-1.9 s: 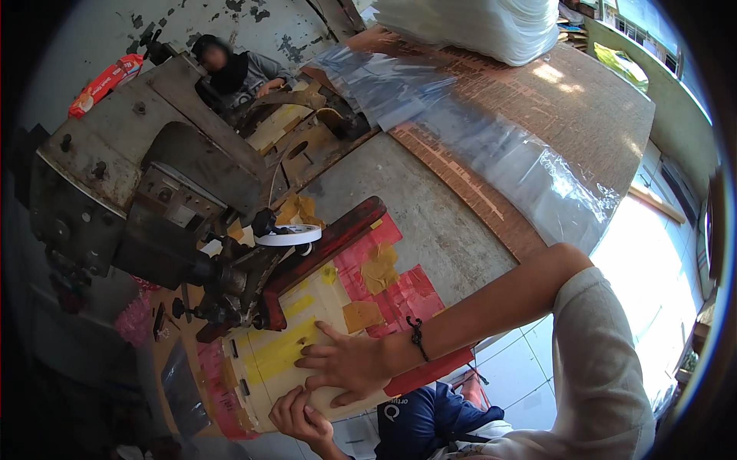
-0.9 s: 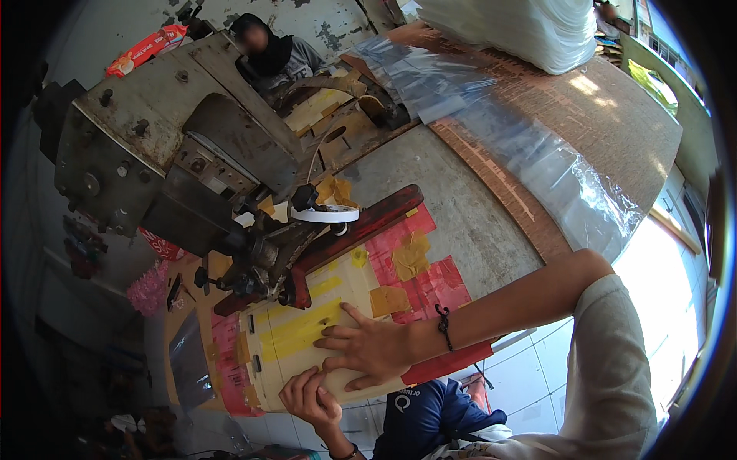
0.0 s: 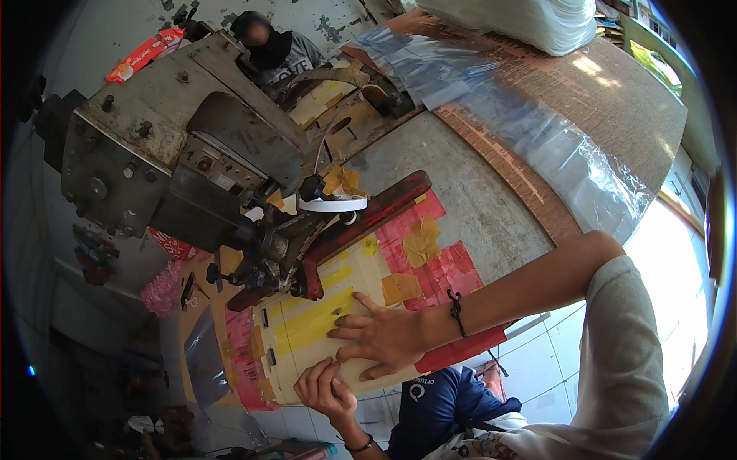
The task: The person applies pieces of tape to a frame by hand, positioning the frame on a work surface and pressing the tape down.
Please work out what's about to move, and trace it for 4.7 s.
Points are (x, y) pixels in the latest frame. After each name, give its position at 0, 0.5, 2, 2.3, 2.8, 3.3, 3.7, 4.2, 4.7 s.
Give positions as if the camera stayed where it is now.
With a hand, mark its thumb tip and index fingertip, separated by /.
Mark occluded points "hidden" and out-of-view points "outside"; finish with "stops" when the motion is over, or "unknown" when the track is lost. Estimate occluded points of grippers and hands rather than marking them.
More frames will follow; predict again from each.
left hand: (336, 377)/(333, 364) (337, 378)/(335, 364) (337, 378)/(334, 366) (340, 374)/(337, 361) (344, 378)/(341, 364) (352, 366)/(345, 355) (359, 362)/(350, 352) (365, 368)/(354, 355) (355, 374)/(346, 360)
right hand: (363, 377)/(341, 355) (363, 378)/(341, 356) (364, 377)/(342, 356) (368, 375)/(347, 352) (370, 375)/(350, 353) (383, 367)/(366, 345) (383, 354)/(366, 338) (383, 362)/(374, 345) (380, 363)/(367, 350)

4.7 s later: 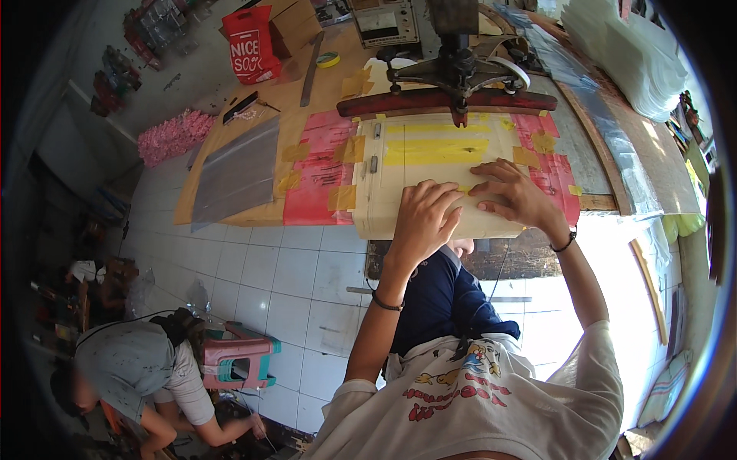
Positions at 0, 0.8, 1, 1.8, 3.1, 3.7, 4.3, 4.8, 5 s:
small piece of yellow tape: (464, 190) (467, 188) (466, 188) (370, 152) (350, 150) (339, 148) (337, 148) stops
left hand: (459, 210)/(459, 193) (459, 209)/(462, 193) (456, 209)/(459, 191) (370, 181)/(354, 149) (362, 179)/(338, 145) (350, 177)/(330, 146) (345, 177)/(327, 147) stops
right hand: (483, 210)/(476, 193) (482, 207)/(477, 195) (481, 205)/(474, 190) (511, 186)/(505, 159) unknown

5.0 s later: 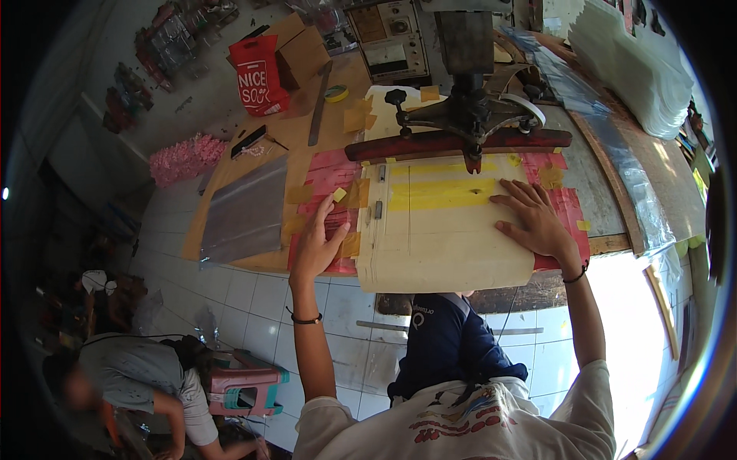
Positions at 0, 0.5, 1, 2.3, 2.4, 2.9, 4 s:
small piece of yellow tape: (339, 194) (337, 194) (335, 195) (325, 220) (316, 219) (316, 216) (340, 152)
left hand: (347, 223)/(329, 194) (345, 222)/(330, 197) (344, 223)/(330, 197) (337, 218)/(329, 200) (332, 216)/(328, 206) (326, 214)/(325, 211) (336, 153)/(336, 150)
right hand: (500, 224)/(496, 198) (498, 222)/(495, 197) (496, 222)/(494, 197) (512, 215)/(505, 193) stops

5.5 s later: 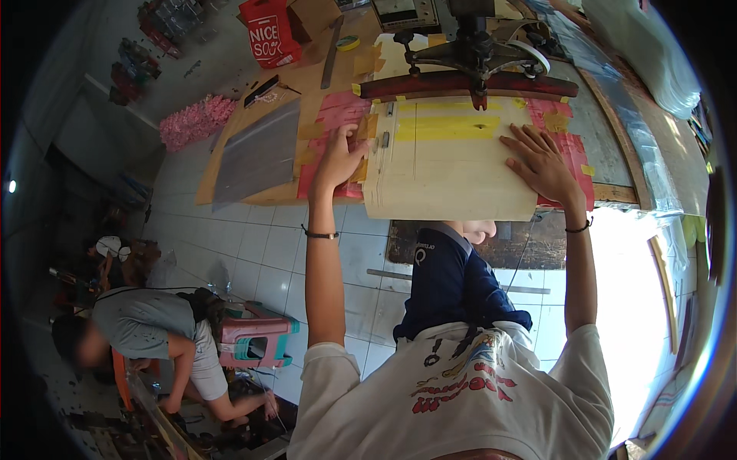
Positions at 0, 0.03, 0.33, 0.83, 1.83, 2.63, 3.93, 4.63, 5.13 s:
cream template sheet with yellow tape stripes and red flaps: (442, 129) (442, 129) (445, 132) (444, 132) (484, 316) (477, 333) (262, 157) (272, 163) (269, 159)
left hand: (370, 143)/(353, 123) (372, 155)/(354, 127) (372, 214)/(368, 170) (359, 198)/(370, 174) (378, 346)/(381, 334) (372, 351)/(384, 334) (199, 226)/(198, 217) (228, 181)/(237, 165) (396, 149)/(385, 118)
right hand: (512, 161)/(508, 138) (512, 163)/(509, 139) (519, 221)/(509, 169) (539, 199)/(520, 175) (582, 345)/(581, 326) (586, 337)/(582, 317) (309, 161)/(290, 156) (502, 175)/(488, 157) (556, 176)/(550, 159)

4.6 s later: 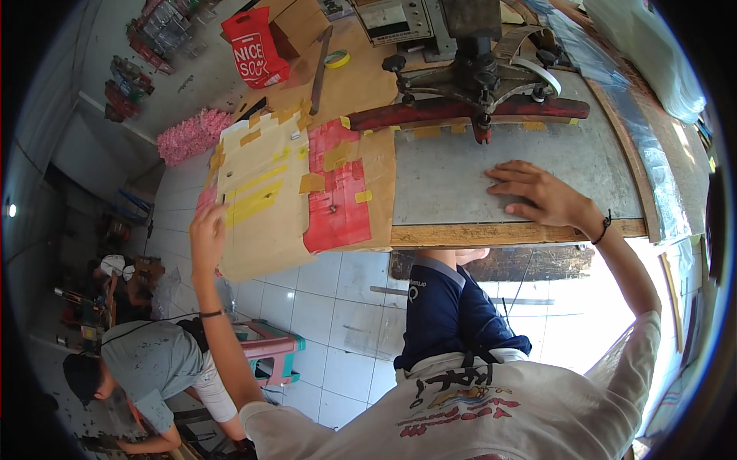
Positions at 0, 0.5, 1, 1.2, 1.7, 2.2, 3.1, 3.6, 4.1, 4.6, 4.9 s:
left hand: (219, 221)/(227, 205) (393, 182)/(381, 146) (384, 181)/(378, 149) (386, 180)/(378, 148) (405, 162)/(394, 137) (321, 101)/(322, 103) (321, 107)/(316, 101) (308, 100)/(306, 96) (310, 103)/(304, 99) (285, 97)/(285, 93) (267, 96)/(278, 94)
right hand: (508, 214)/(493, 192) (566, 211)/(559, 190) (567, 210)/(561, 189) (566, 208)/(561, 189) (567, 206)/(563, 189) (573, 209)/(568, 193) (580, 211)/(575, 198) (576, 204)/(571, 193) (568, 201)/(563, 191) stops

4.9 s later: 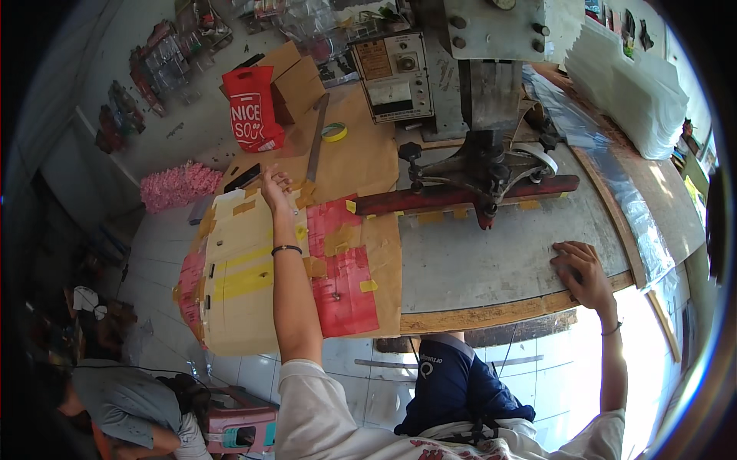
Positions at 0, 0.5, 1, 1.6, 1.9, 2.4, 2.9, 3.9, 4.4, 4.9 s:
small white paper strip: hidden hidden hidden hidden hidden hidden (338, 31) (493, 189) (493, 198) (420, 150)
left hand: (266, 166)/(276, 164) (304, 163)/(308, 163) (274, 145)/(279, 139) (328, 37)/(323, 27) (321, 21)/(322, 21) (316, 20)/(321, 21) (330, 33)/(329, 29) (462, 189)/(458, 180) (466, 209)/(481, 193) (390, 154)/(392, 144)
right hand: (563, 273)/(558, 264) (562, 276)/(558, 265) (561, 275)/(558, 264) (561, 275)/(557, 262) (562, 276)/(558, 264) (561, 275)/(558, 264) (562, 276)/(559, 266) (542, 248)/(554, 203) (512, 206)/(519, 192) (442, 161)/(442, 148)

